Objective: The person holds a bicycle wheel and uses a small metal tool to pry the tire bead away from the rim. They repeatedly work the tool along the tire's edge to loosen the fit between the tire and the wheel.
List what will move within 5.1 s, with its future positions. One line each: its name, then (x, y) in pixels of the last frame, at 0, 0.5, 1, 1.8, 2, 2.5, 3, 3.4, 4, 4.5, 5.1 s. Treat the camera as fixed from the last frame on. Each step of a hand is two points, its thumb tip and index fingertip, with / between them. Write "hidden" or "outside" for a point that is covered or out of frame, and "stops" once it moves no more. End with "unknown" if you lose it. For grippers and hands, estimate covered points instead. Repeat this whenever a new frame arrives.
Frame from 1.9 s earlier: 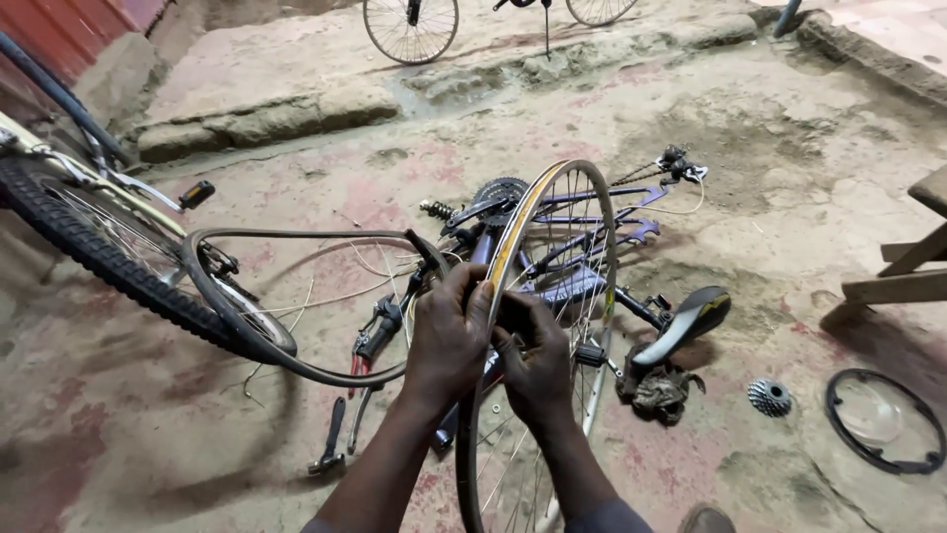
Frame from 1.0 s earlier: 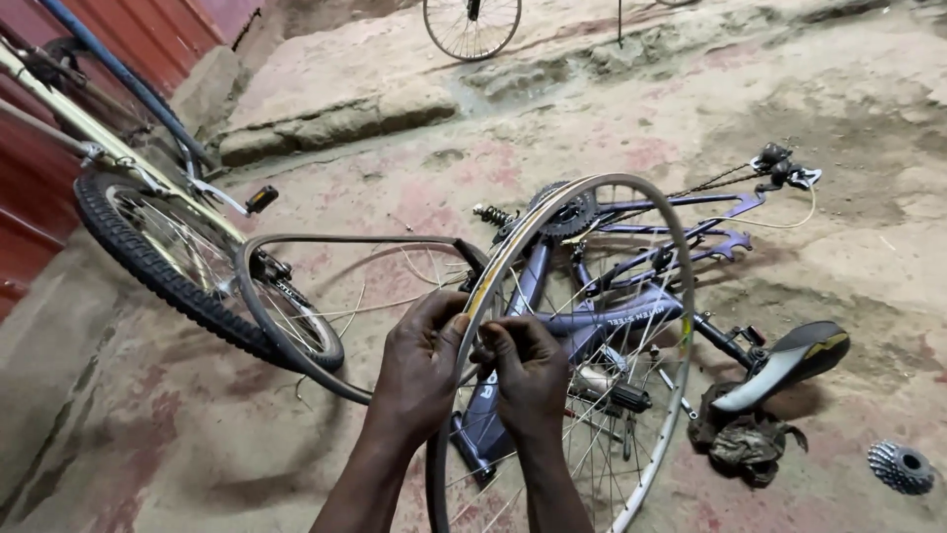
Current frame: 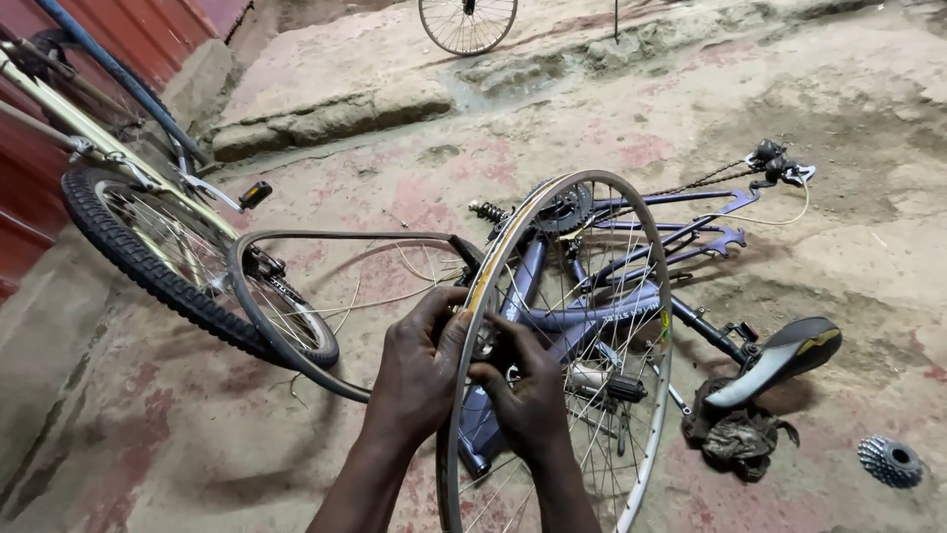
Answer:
left hand: (469, 317)/(479, 303) (474, 320)/(478, 302) (470, 317)/(479, 295) (463, 314)/(476, 286) (465, 314)/(466, 290) (472, 318)/(480, 293) (465, 318)/(467, 293) (475, 314)/(482, 289) (479, 318)/(474, 295) (471, 318)/(472, 290) (471, 311)/(479, 283)
right hand: (464, 366)/(483, 315) (504, 328)/(484, 341) (480, 356)/(487, 329) (479, 341)/(467, 357) (470, 347)/(483, 314) (495, 326)/(495, 328) (461, 371)/(488, 313) (501, 321)/(495, 324) (509, 343)/(499, 333) (475, 367)/(494, 312) (491, 336)/(484, 324)

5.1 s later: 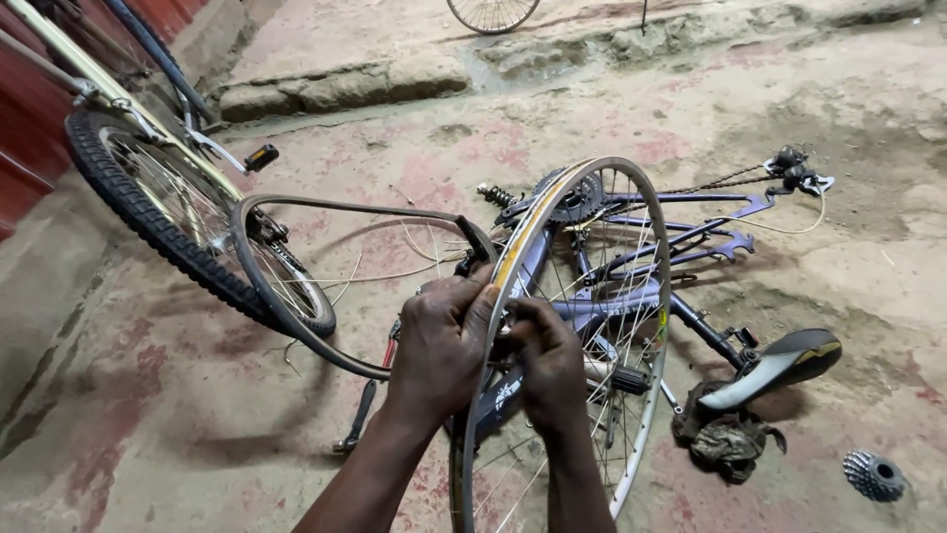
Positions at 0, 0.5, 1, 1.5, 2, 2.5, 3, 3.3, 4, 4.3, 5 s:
silver spoked bicycle wheel without tire: (571, 366) (574, 368) (571, 369) (560, 377) (577, 374) (575, 373) (571, 371) (583, 371) (592, 377) (585, 375) (551, 385)
small round metal spoke wrench: (506, 321) (511, 322) (570, 306) (508, 317) stops
left hand: (491, 289)/(499, 262) (493, 296)/(497, 277) (486, 303)/(498, 280) (472, 291)/(483, 306) (487, 296)/(494, 313) (485, 298)/(494, 308) (483, 298)/(503, 288) (480, 292)/(498, 293) (508, 302)/(492, 318) (505, 289)/(476, 326) (469, 276)/(469, 321)
right hand: (505, 318)/(499, 306) (512, 327)/(511, 303) (560, 321)/(579, 292) (492, 329)/(509, 295) (491, 333)/(510, 291) (491, 333)/(506, 290) (491, 326)/(501, 282) (497, 321)/(511, 281) (518, 292)/(518, 354) (509, 306)/(501, 299) (490, 323)/(495, 297)

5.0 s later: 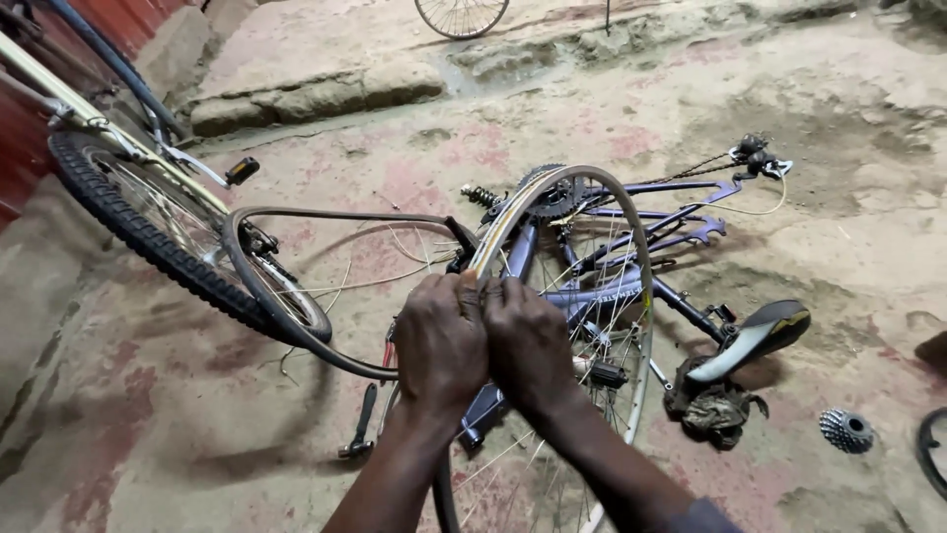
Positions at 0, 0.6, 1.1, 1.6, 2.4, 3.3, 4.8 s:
silver spoked bicycle wheel without tire: (550, 360) (555, 360) (556, 362) (554, 370) (549, 368) (552, 368) (570, 353)
left hand: (471, 268)/(472, 309) (505, 294)/(475, 308) (500, 289)/(474, 302) (512, 297)/(477, 308) (471, 278)/(480, 303) (473, 280)/(483, 297) (470, 267)/(480, 312)
right hand: (487, 313)/(490, 289) (507, 314)/(492, 322) (509, 294)/(491, 330) (512, 303)/(504, 320) (492, 315)/(498, 280) (499, 319)/(497, 326) (506, 282)/(486, 307)

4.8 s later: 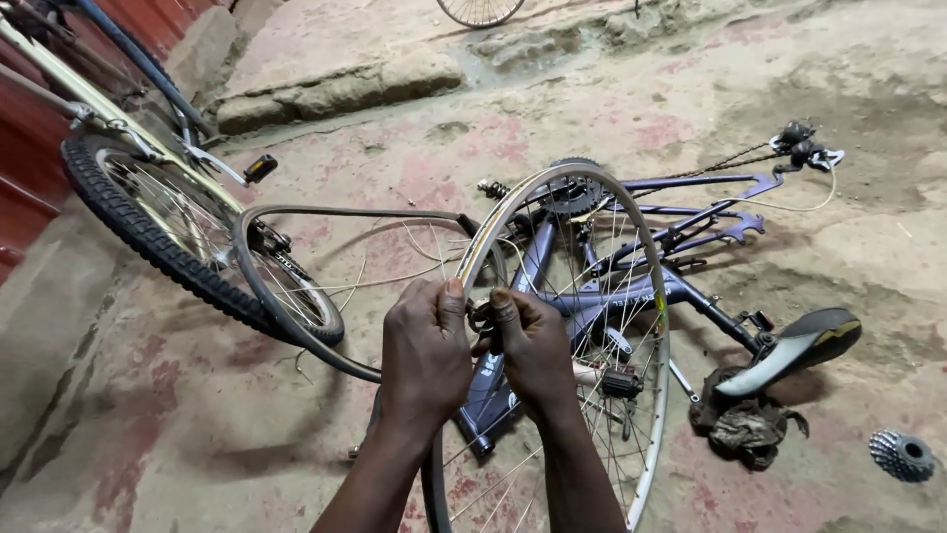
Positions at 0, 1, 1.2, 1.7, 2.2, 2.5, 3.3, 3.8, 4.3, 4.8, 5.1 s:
left hand: (447, 275)/(461, 323) (448, 272)/(470, 306) (451, 272)/(470, 307) (448, 272)/(468, 309) (450, 273)/(468, 311) (450, 273)/(468, 311) (459, 275)/(469, 318) (470, 279)/(475, 338) (460, 275)/(468, 323) (473, 299)/(473, 325) (466, 286)/(477, 311)
right hand: (494, 289)/(474, 314) (487, 309)/(486, 308) (486, 308)/(486, 309) (477, 307)/(490, 280) (483, 305)/(478, 286) (481, 304)/(477, 286) (493, 299)/(474, 325) (491, 280)/(486, 348) (472, 337)/(474, 294) (486, 319)/(488, 290) (512, 300)/(501, 294)

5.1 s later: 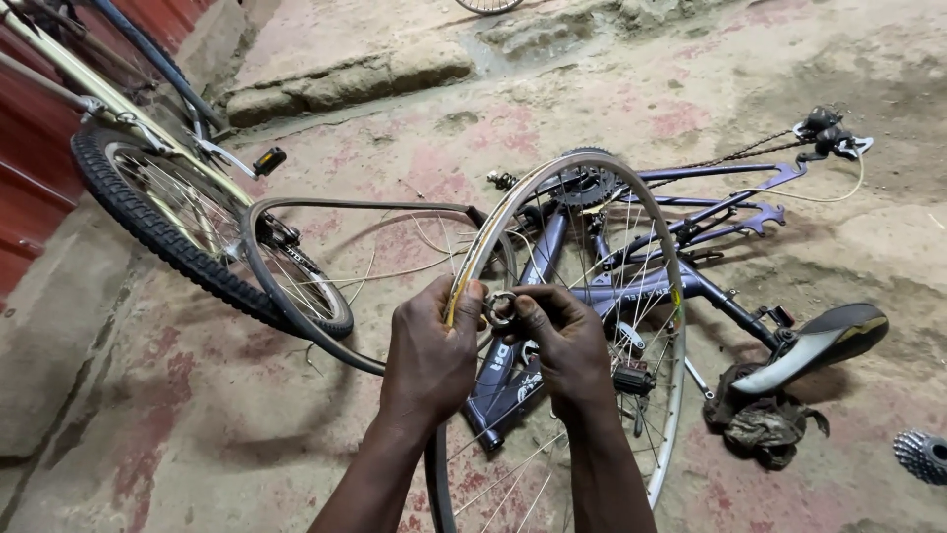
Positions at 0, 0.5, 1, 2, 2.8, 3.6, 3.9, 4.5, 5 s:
small round metal spoke wrench: (502, 306) (525, 286) (527, 286) (523, 287) (523, 289) (538, 293) (515, 303) (491, 301) (487, 300)
left hand: (471, 283)/(482, 309) (473, 281)/(490, 304) (471, 283)/(488, 307) (472, 284)/(490, 310) (469, 282)/(489, 313) (453, 278)/(481, 314) (465, 279)/(492, 279) (465, 284)/(482, 282) (452, 273)/(476, 292)
right hand: (520, 297)/(508, 291) (544, 284)/(540, 274) (532, 302)/(546, 268) (527, 309)/(539, 268) (527, 311)/(539, 270) (523, 323)/(532, 266) (506, 329)/(514, 279) (479, 326)/(487, 277) (485, 313)/(483, 281)

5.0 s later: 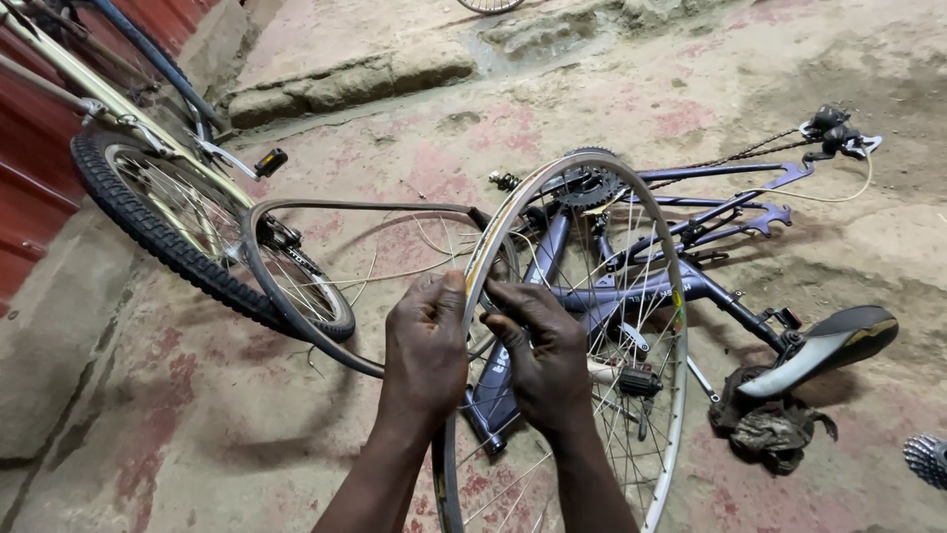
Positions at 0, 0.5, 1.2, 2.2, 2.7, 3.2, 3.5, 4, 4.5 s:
left hand: (452, 276)/(477, 295) (474, 282)/(489, 285) (473, 289)/(481, 288) (466, 277)/(467, 307) (495, 297)/(478, 304) (466, 277)/(482, 280) (475, 285)/(479, 278) (468, 282)/(480, 280) (459, 280)/(465, 283)
right hand: (486, 317)/(484, 284) (484, 309)/(473, 291) (468, 335)/(492, 277) (470, 309)/(467, 282) (495, 282)/(486, 334) (478, 311)/(495, 267) (490, 295)/(479, 318) (527, 290)/(506, 294) (481, 313)/(488, 264)

